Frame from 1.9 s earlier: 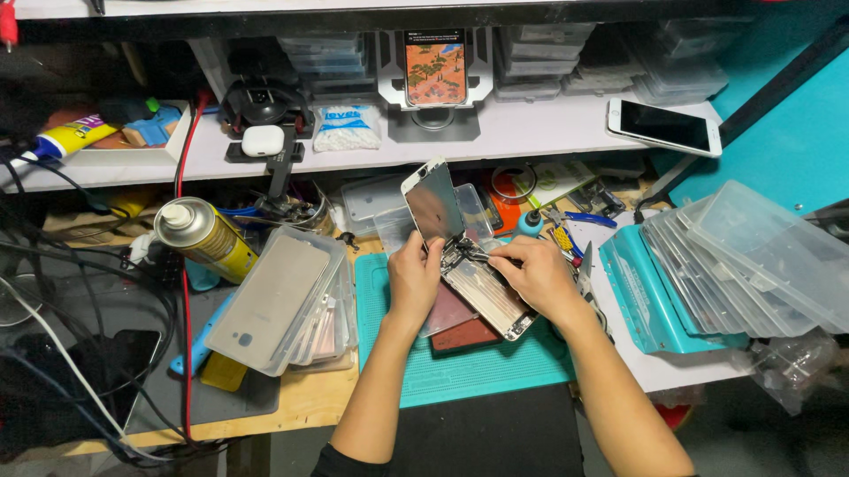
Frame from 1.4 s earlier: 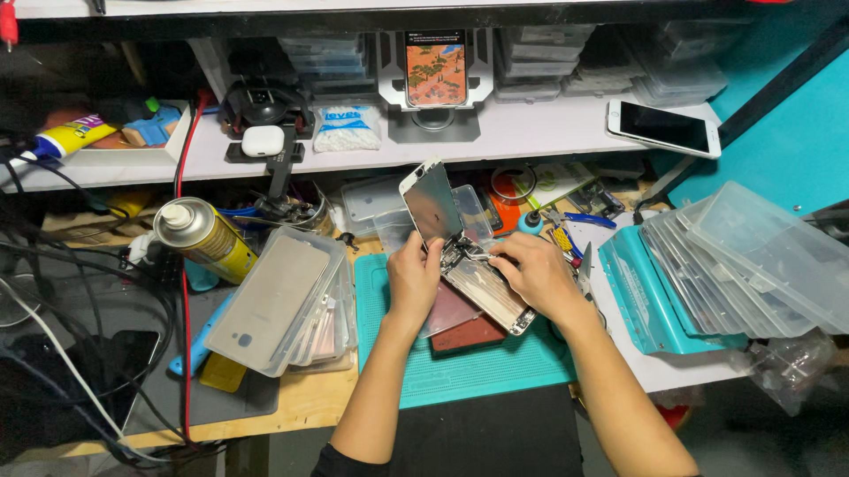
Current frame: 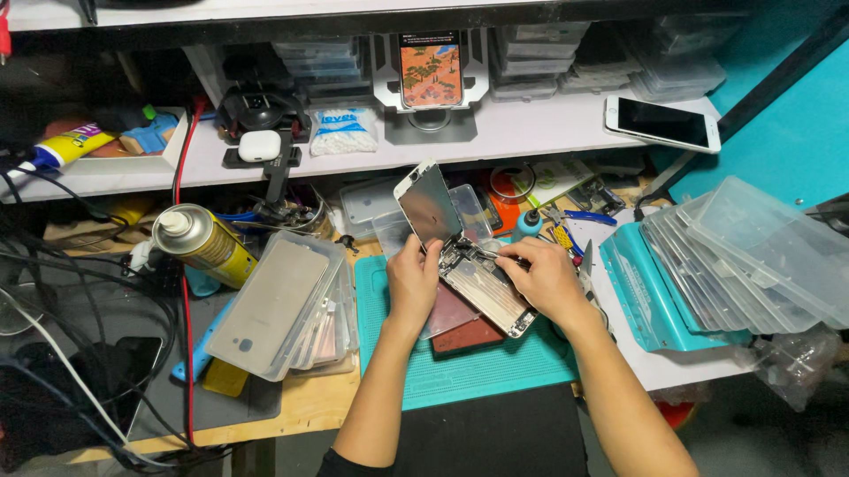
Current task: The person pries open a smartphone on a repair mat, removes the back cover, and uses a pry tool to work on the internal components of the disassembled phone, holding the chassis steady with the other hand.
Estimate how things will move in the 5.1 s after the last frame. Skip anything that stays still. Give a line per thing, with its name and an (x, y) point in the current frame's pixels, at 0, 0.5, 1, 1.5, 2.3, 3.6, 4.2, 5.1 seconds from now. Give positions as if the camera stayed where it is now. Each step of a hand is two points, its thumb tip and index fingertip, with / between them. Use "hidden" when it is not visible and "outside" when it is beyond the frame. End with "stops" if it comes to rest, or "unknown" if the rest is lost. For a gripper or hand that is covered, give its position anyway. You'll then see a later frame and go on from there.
white phone screen panel with metal backing: (428, 205) (429, 205) (426, 205) (371, 201) (460, 295) (472, 302) stops
open phone chassis: (487, 290) (485, 291) (485, 290) (484, 282) (533, 239) (444, 242) (440, 239) (404, 232)
metal tweezers: (496, 256) (493, 256) (506, 267) (510, 251) (576, 223) (505, 300) (505, 300) hidden
small gold screwdriver: hidden hidden hidden hidden hidden (528, 269) (513, 271) (481, 253)
left hand: (440, 243)/(427, 255) (441, 242)/(426, 255) (438, 240)/(431, 244) (382, 232)/(373, 236) (445, 284)/(446, 261) (444, 252)/(435, 232) (440, 253)/(431, 234) (427, 260)/(431, 246)
right hand: (500, 260)/(501, 253) (498, 261)/(501, 253) (489, 279)/(506, 258) (499, 259)/(506, 265) (562, 224)/(551, 230) (522, 282)/(535, 283) (509, 296)/(514, 302) (487, 258)/(480, 244)

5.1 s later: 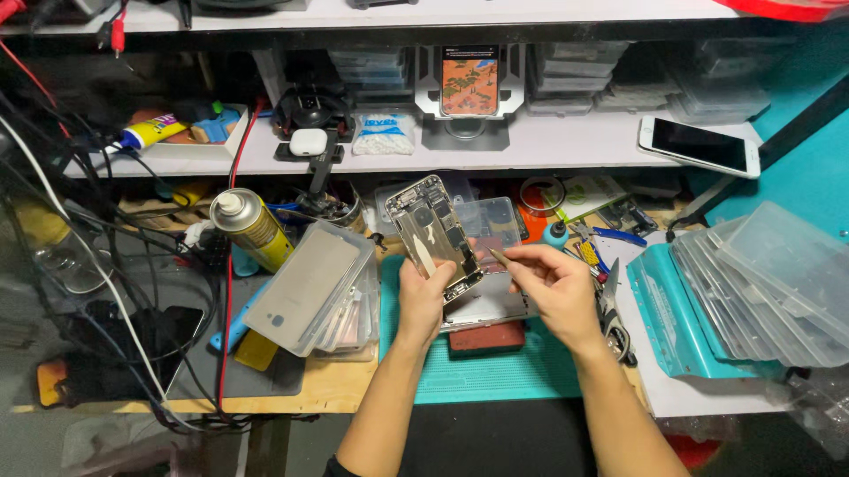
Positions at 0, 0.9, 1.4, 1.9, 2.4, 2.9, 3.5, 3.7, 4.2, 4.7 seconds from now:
open phone chassis: (434, 236) (449, 244) (466, 238) (471, 242) (465, 244) (462, 250) (448, 241) (456, 243) (472, 256) (480, 272)
small gold screwdriver: (507, 262) (513, 264) (511, 256) (517, 260) (502, 261) (498, 262) (489, 259) (500, 262) (511, 281) (521, 284)
left hand: (453, 264)/(458, 252) (458, 270)/(458, 265) (459, 268)/(461, 237) (463, 271)/(468, 238) (465, 263)/(463, 241) (458, 267)/(459, 244) (449, 256)/(447, 233) (456, 256)/(454, 235) (475, 285)/(476, 255) (470, 274)/(490, 270)
right hand: (512, 267)/(506, 253) (498, 256)/(498, 247) (504, 249)/(499, 249) (505, 264)/(508, 252) (505, 256)/(492, 262) (498, 263)/(489, 257) (486, 256)/(477, 269) (490, 263)/(485, 255) (513, 267)/(500, 287) (512, 286)/(509, 277)

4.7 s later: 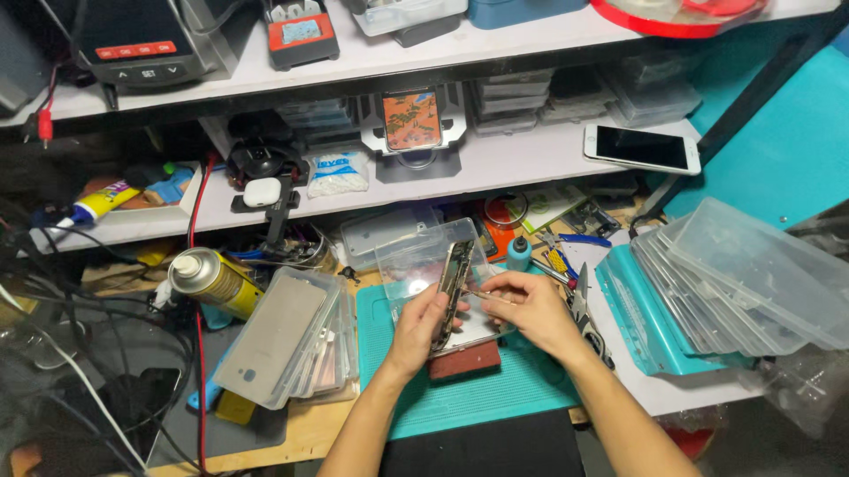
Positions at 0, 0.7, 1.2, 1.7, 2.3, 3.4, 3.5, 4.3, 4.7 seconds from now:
open phone chassis: (452, 291) (419, 290) (410, 285) (406, 273) (385, 255) (395, 265) (395, 265) (412, 272) (408, 270)
small gold screwdriver: (495, 297) (473, 292) (506, 299) (512, 277) (504, 277) (498, 277) (498, 277) (507, 280) (505, 282)
left hand: (442, 295)/(462, 288) (392, 277)/(436, 277) (384, 275)/(429, 269) (411, 276)/(415, 266) (416, 275)/(413, 252) (427, 285)/(435, 278) (428, 287)/(435, 279) (435, 294)/(443, 290) (435, 294)/(442, 290)
right hand: (486, 300)/(483, 291) (465, 299)/(459, 286) (511, 289)/(489, 283) (495, 285)/(488, 283) (489, 285)/(485, 278) (490, 275)/(488, 263) (489, 277)/(488, 263) (500, 276)/(492, 276) (496, 277)/(494, 273)

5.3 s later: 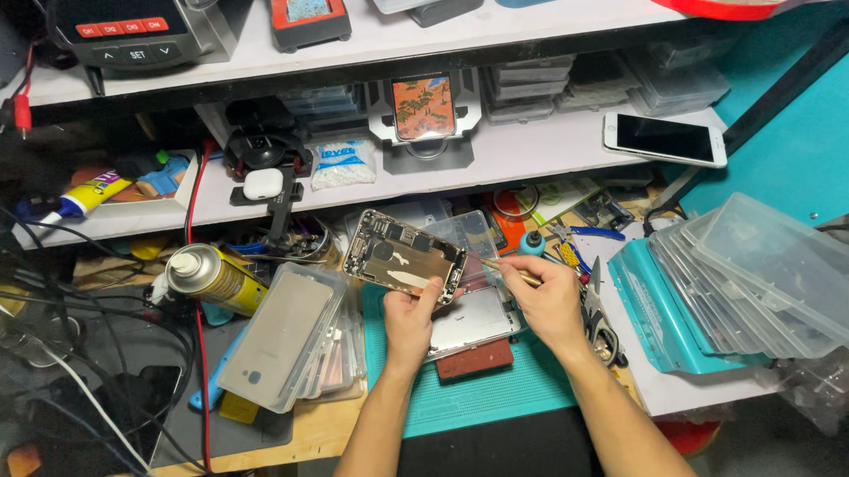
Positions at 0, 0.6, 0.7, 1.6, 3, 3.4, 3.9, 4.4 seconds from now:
open phone chassis: (405, 257) (404, 257) (406, 257) (432, 274) (419, 266) (411, 261) (404, 260) (371, 259)
small gold screwdriver: (513, 272) (513, 272) (513, 271) (510, 271) (489, 275) (492, 272) (516, 270) (517, 260)
left hand: (437, 281)/(445, 275) (435, 281)/(446, 280) (436, 279)/(448, 280) (446, 292)/(454, 290) (436, 291)/(444, 292) (432, 286)/(440, 285) (431, 283)/(440, 281) (405, 272)/(418, 259)
right hand: (505, 267)/(503, 263) (505, 268)/(503, 263) (505, 267)/(503, 263) (499, 270)/(494, 272) (490, 267)/(488, 285) (489, 268)/(485, 276) (503, 270)/(503, 261) (510, 268)/(503, 262)

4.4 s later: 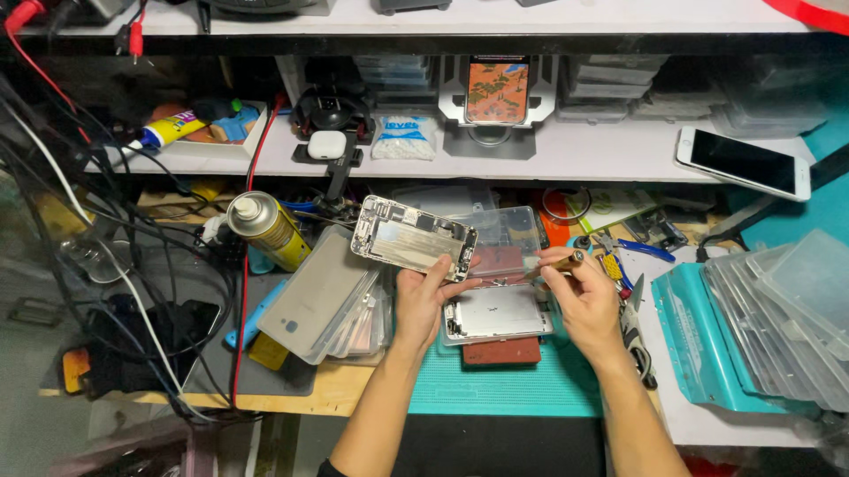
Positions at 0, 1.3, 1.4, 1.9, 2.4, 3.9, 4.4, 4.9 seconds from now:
open phone chassis: (414, 237) (445, 245) (445, 245) (446, 247) (469, 267) (461, 253) (449, 250) (407, 242)
small gold screwdriver: (560, 264) (548, 284) (548, 284) (548, 284) (538, 281) (542, 281) (536, 285) (550, 279)
left hand: (445, 256)/(460, 246) (474, 265)/(487, 257) (474, 265)/(488, 257) (475, 266)/(488, 258) (484, 282)/(488, 277) (480, 271)/(488, 264) (469, 268)/(477, 262) (441, 256)/(451, 247)
right hand: (552, 271)/(545, 264) (536, 280)/(535, 266) (536, 280)/(536, 266) (536, 281)/(536, 267) (534, 278)/(526, 278) (529, 281)/(530, 267) (524, 281)/(522, 274) (539, 284)/(531, 264)

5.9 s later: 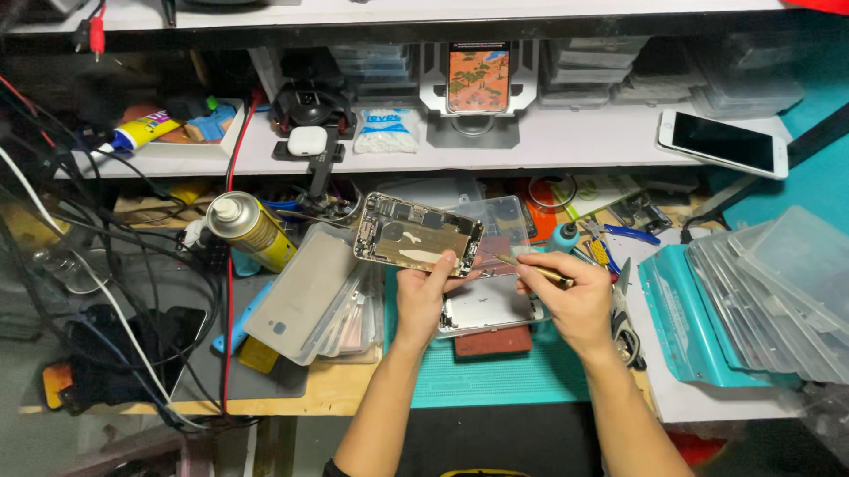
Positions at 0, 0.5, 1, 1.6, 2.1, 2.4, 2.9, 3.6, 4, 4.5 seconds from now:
open phone chassis: (418, 236) (429, 237) (435, 248) (441, 248) (441, 247) (442, 248) (438, 248) (382, 240) (375, 240) (416, 237)
small gold screwdriver: (537, 270) (530, 269) (520, 267) (530, 265) (527, 264) (534, 266) (527, 266) (545, 266) (519, 260) (518, 261)
left hand: (450, 253)/(462, 246) (459, 256)/(468, 247) (461, 263)/(468, 256) (465, 263)/(471, 258) (464, 260)/(471, 257) (466, 262)/(472, 258) (463, 261)/(469, 256) (416, 250)/(426, 236) (408, 249)/(420, 234) (447, 255)/(460, 248)
right hand: (524, 270)/(522, 256) (519, 268)/(519, 253) (522, 261)/(514, 282) (519, 263)/(515, 259) (519, 262)/(515, 258) (521, 263)/(521, 249) (517, 262)/(514, 254) (530, 273)/(527, 258) (510, 263)/(507, 267) (524, 270)/(525, 259)

